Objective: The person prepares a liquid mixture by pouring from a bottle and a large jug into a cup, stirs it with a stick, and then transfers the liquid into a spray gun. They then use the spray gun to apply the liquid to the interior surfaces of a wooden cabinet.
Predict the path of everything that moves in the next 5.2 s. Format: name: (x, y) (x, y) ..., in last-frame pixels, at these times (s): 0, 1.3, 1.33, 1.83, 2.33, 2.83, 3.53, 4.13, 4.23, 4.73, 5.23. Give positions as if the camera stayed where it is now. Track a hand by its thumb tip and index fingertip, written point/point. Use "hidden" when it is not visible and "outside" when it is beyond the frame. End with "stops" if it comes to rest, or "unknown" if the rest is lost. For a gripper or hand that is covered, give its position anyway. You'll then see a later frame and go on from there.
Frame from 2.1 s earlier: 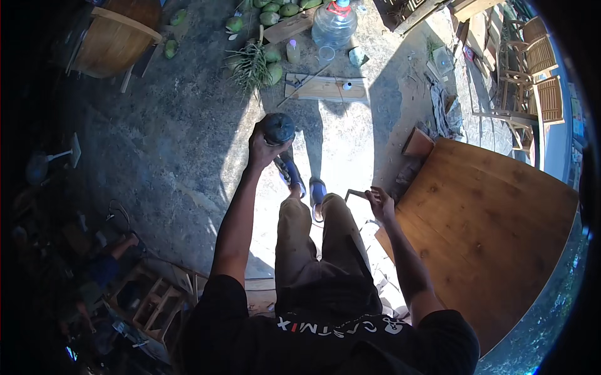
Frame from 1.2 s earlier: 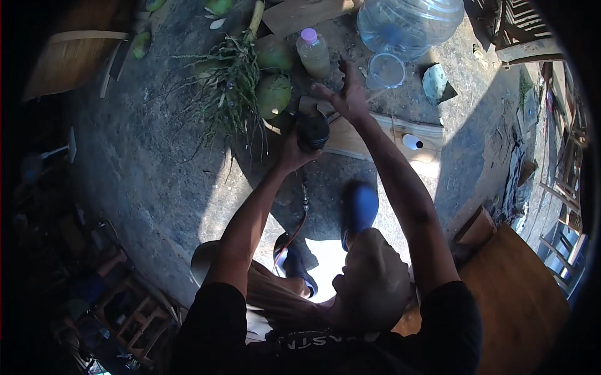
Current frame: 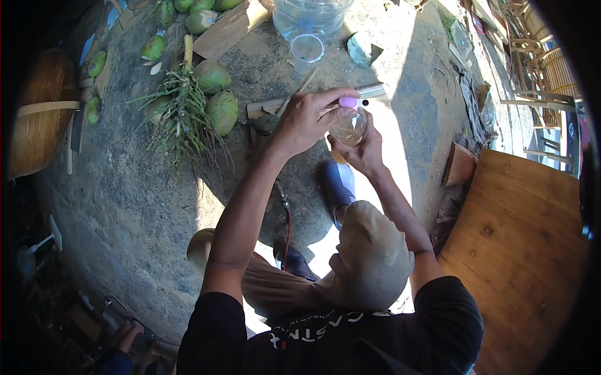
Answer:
plastic bottle of yellowish liquid: (347, 128) (383, 129) (380, 127) (366, 158) (343, 169) (357, 159) (468, 131) (369, 147) (357, 145) (365, 141) (367, 146)
pink bottle cap: (347, 101) (389, 103) (386, 101) (370, 112) (360, 123) (398, 112) (541, 137) (394, 119) (371, 119) (360, 116) (365, 124)
left hand: (353, 116)/(355, 94) (392, 115)/(395, 95) (388, 113)/(391, 94) (356, 116)/(372, 95) (366, 107)/(375, 79) (342, 105)/(341, 72) (271, 114)/(262, 94) (397, 127)/(405, 93) (380, 127)/(386, 100) (376, 120)/(362, 107) (377, 131)/(366, 118)
right hand: (329, 141)/(351, 109) (366, 141)/(391, 112) (364, 141)/(388, 110) (353, 170)/(356, 116) (332, 168)/(385, 87) (358, 153)/(412, 90) (480, 119)/(534, 126) (360, 138)/(390, 95) (348, 141)/(373, 97) (349, 148)/(374, 111) (355, 156)/(376, 126)

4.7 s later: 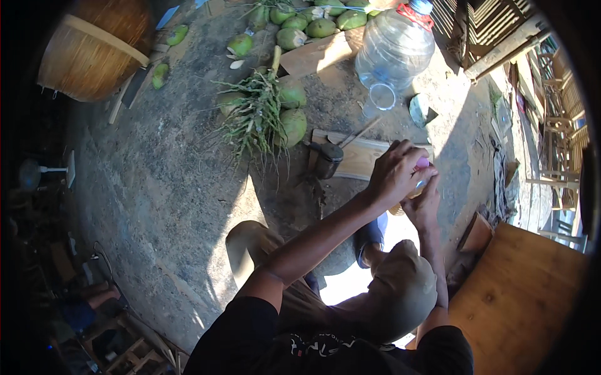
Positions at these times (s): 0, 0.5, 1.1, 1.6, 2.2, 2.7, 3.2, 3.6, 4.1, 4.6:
plastic bottle of yellowish liquid: (413, 187) (414, 191) (434, 193) (449, 177) (440, 179) (436, 186) (437, 189) (437, 189) (438, 194) (435, 202)
pink bottle cap: (423, 163) (422, 171) (370, 158) stops
clear plastic cup: (379, 99) (379, 99) (379, 99) (390, 107) (408, 159) (404, 165) (402, 166) (400, 165) (384, 135) (343, 93)
left hand: (430, 170)/(423, 157) (424, 181)/(418, 169) (373, 164)/(366, 141) (390, 122)/(382, 94) (403, 173)/(404, 136) (400, 182)/(400, 144) (398, 182)/(397, 147) (398, 185)/(397, 148) (391, 157)/(381, 122) (351, 106)/(335, 84)
right hand: (397, 191)/(425, 164) (398, 200)/(422, 178) (421, 200)/(447, 183) (437, 187)/(455, 162) (440, 197)/(441, 161) (436, 206)/(439, 162) (437, 208)/(438, 167) (431, 207)/(436, 167) (422, 198)/(452, 171) (421, 207)/(450, 190)

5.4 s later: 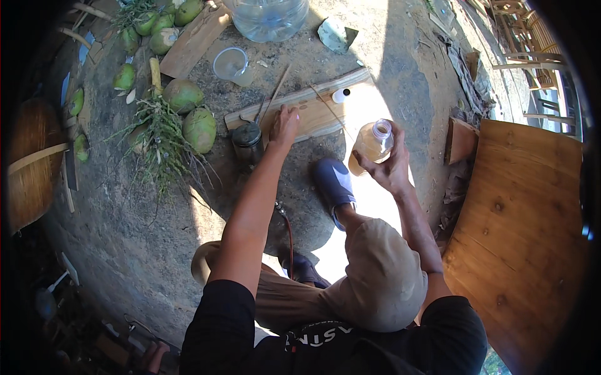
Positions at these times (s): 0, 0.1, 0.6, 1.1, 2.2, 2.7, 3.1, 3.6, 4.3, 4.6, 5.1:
plastic bottle of yellowish liquid: (371, 147) (372, 145) (345, 141) (318, 176) (414, 51) (399, 58) stops
pink bottle cap: (297, 116) (299, 115) (334, 126) (297, 173) (434, 47) stops
clear plastic cup: (232, 66) (232, 66) (232, 66) (232, 66) (232, 66) (232, 66) (232, 66) (232, 66) (214, 70) (204, 71) (203, 74)
large clear jug with red handle: (269, 15) (269, 15) (269, 15) (269, 15) (269, 15) (269, 15) (269, 15) outside outside (271, 3) outside
blue jug cap: hidden hidden hidden hidden hidden hidden (302, 33) (301, 119) stops
left hand: (300, 122)/(297, 112) (304, 117)/(302, 106) (331, 129)/(332, 112) (293, 179)/(300, 157) outside outside (319, 38)/(287, 11) (306, 109)/(272, 98) (238, 73)/(204, 64) (230, 78)/(185, 64) (229, 84)/(179, 72)
right hand: (356, 155)/(383, 121) (355, 154)/(381, 120) (339, 156)/(347, 114) (318, 197)/(309, 152) (405, 58)/(426, 54) (424, 96)/(443, 94) (402, 35)/(404, 29) outside outside (221, 5)/outside (229, 48)/(203, 43)

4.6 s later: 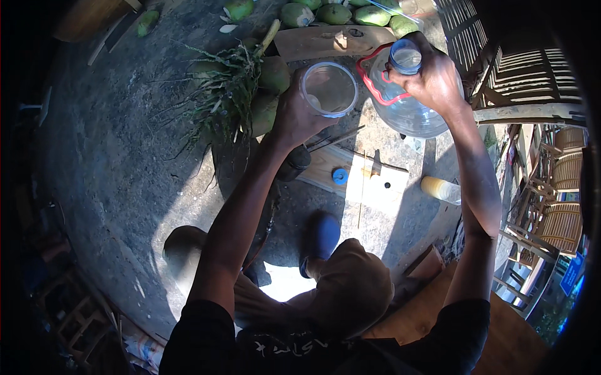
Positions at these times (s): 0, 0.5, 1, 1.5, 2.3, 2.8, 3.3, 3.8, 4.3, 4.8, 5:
clear plastic cup: (328, 90) (326, 93) (340, 102) (348, 107) (357, 116) (346, 90) (258, 73) (257, 120) (247, 128) (250, 143) (253, 146)
large clear jug with red handle: (411, 94) (434, 96) (469, 96) (484, 106) (490, 122) (453, 116) (410, 78) (392, 86) (401, 75) stops
blue jug cap: (340, 175) (340, 175) (340, 175) (340, 175) (340, 175) (340, 175) (340, 175) (340, 175) (392, 115) (454, 37) (454, 37)
left hand: (339, 115)/(322, 71) (335, 119)/(314, 73) (342, 126)/(328, 78) (349, 131)/(338, 85) (359, 140)/(350, 96) (360, 117)/(345, 71) (291, 95)/(258, 51) (284, 141)/(274, 103) (277, 154)/(248, 102) (276, 169)/(248, 115) (279, 170)/(252, 116)
right hand: (392, 66)/(404, 43) (361, 97)/(350, 72) (377, 103)/(361, 81) (387, 120)/(369, 87) (396, 130)/(382, 97) (394, 97)/(389, 56) (440, 37)/(469, 45) (445, 59)/(464, 60) (331, 178)/(340, 164) (454, 44)/(452, 28) (443, 53)/(445, 41)

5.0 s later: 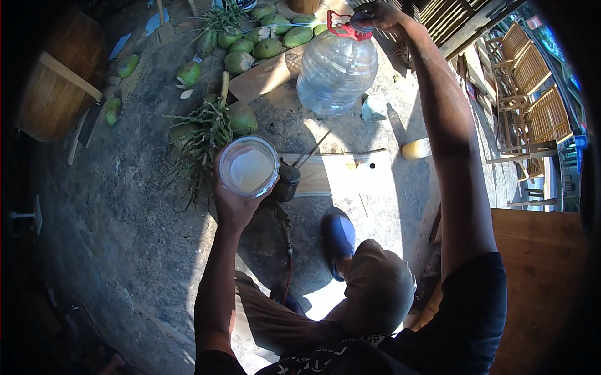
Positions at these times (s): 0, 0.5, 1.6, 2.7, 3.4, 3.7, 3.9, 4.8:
clear plastic cup: (249, 168) (270, 173) (315, 176) (328, 174) (329, 176) (329, 176) (328, 176) (340, 168)
thin wooden stirring stick: (357, 183) (357, 183) (342, 208) (350, 167) (343, 182) (350, 166) (353, 170) (355, 168)
left hand: (276, 179)/(240, 145) (292, 188)/(261, 148) (328, 191)/(316, 154) (336, 190)/(329, 149) (334, 190)/(330, 154) (336, 191)/(330, 155) (336, 192)/(330, 156) (354, 183)/(338, 153)
right hand: (360, 37)/(358, 27) (366, 168)/(372, 174) (359, 248)/(342, 218) (356, 184)/(358, 178) (349, 188)/(351, 180) (353, 187)/(355, 179) (357, 189)/(358, 182) (366, 179)/(358, 169)

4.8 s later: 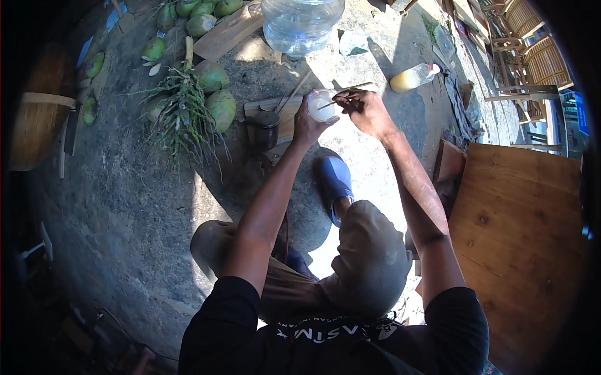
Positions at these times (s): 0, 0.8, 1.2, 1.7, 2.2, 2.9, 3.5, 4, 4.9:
black spray gun with hose: (264, 130) (264, 130) (264, 130) (264, 130) (263, 132) (268, 140) (256, 154) (255, 143) (275, 135)
round black spray gun lid: (266, 119) (266, 119) (266, 119) (266, 119) (265, 120) (268, 128) (276, 126) (283, 125) hidden
clear plastic cup: (321, 105) (324, 108) (324, 109) (324, 109) (323, 108) (323, 108) (323, 108) (325, 108) (296, 135)
thin wooden stirring stick: (336, 101) (336, 104) (341, 107) (401, 122) (370, 128) (353, 124) (353, 124) (353, 124) hidden
left hand: (339, 119)/(317, 90) (340, 122)/(320, 92) (332, 125)/(315, 94) (316, 126)/(304, 92) (274, 145)/(244, 128) (283, 152)/(263, 129) (269, 170)/(241, 138) (271, 160)/(247, 130) (284, 153)/(259, 118)
right hand: (350, 111)/(340, 101) (341, 105)/(336, 103) (348, 110)/(342, 104) (426, 128)/(418, 126) (387, 147)/(379, 146) (263, 142)/(263, 112) (279, 143)/(282, 120) (308, 120)/(326, 100) (328, 142)/(309, 97)

